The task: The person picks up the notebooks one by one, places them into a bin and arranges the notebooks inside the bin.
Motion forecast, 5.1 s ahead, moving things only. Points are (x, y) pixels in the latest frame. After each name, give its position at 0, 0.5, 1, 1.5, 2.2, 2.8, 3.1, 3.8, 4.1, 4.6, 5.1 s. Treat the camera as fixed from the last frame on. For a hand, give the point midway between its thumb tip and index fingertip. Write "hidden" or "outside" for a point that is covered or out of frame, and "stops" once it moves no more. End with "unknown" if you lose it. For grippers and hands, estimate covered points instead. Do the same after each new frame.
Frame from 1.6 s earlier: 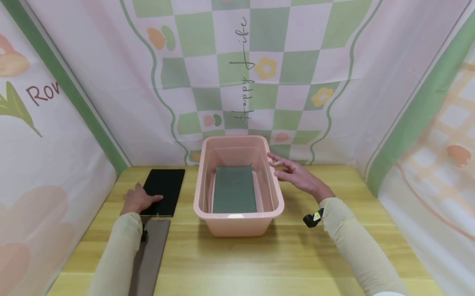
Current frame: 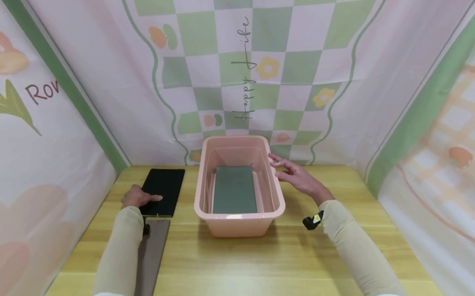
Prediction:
black notebook: (163, 192) (162, 191) (162, 190) (162, 189) (161, 188) (160, 186) (160, 182) (159, 175) (158, 171) (159, 164) (164, 158)
left hand: (158, 193) (159, 193) (158, 188) (157, 182) (154, 179) (153, 176) (152, 173) (149, 165) (148, 160) (147, 154) (150, 149)

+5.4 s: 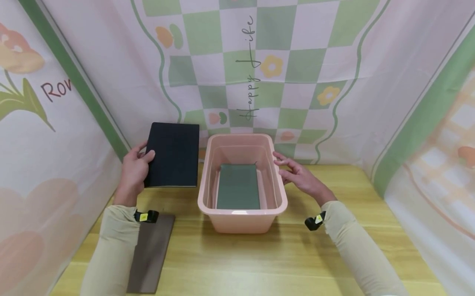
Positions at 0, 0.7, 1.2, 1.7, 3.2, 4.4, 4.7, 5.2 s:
black notebook: (173, 154) (181, 152) (188, 151) (196, 149) (221, 147) (238, 153) (240, 153) (243, 159)
left hand: (160, 144) (168, 142) (175, 139) (185, 137) (210, 135) (228, 138) (229, 138) (235, 145)

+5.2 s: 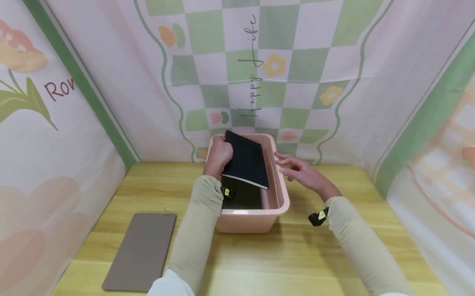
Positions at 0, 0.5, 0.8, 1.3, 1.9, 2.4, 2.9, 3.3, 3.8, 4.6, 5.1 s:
black notebook: (245, 159) (244, 162) (241, 164) (242, 170) (243, 177) (243, 179) (242, 179) (241, 182) (237, 187) stops
left hand: (237, 144) (238, 146) (236, 143) (239, 151) (241, 154) (238, 156) (240, 163) (241, 166) (250, 155) (259, 142) (264, 139)

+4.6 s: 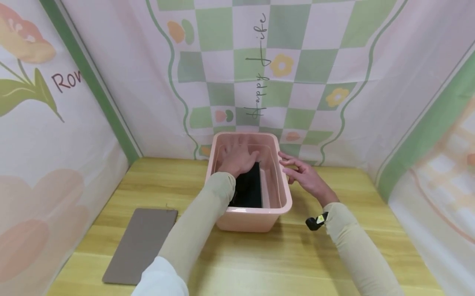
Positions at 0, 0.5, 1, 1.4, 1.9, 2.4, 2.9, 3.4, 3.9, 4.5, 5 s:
left hand: (264, 142) (268, 139) (271, 132) (267, 127) (256, 128) (247, 129) (236, 133) (224, 136) (212, 141) unknown

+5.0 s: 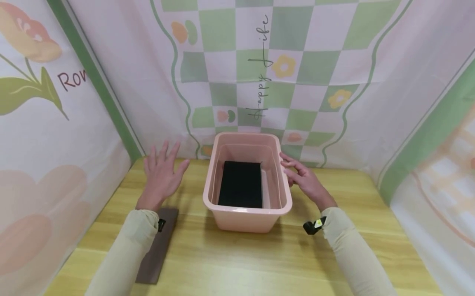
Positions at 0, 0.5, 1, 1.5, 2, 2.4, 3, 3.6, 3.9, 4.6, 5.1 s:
gray-brown notebook: (157, 247) (157, 247) (157, 247) (157, 247) (157, 247) (157, 247) (157, 247) (157, 247) (157, 247) (157, 247) (145, 249)

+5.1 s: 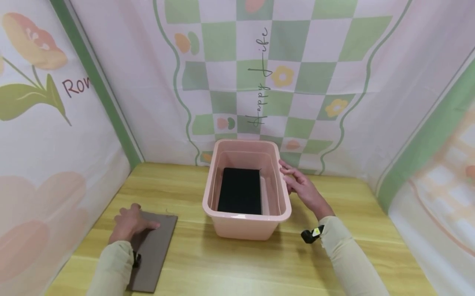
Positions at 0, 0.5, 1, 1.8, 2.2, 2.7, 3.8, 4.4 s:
gray-brown notebook: (149, 251) (153, 238) (152, 236) (153, 230) (153, 229) (155, 227) (157, 222) (156, 213)
left hand: (159, 216) (161, 206) (156, 208) (156, 203) (155, 201) (157, 199) (155, 190) (153, 182)

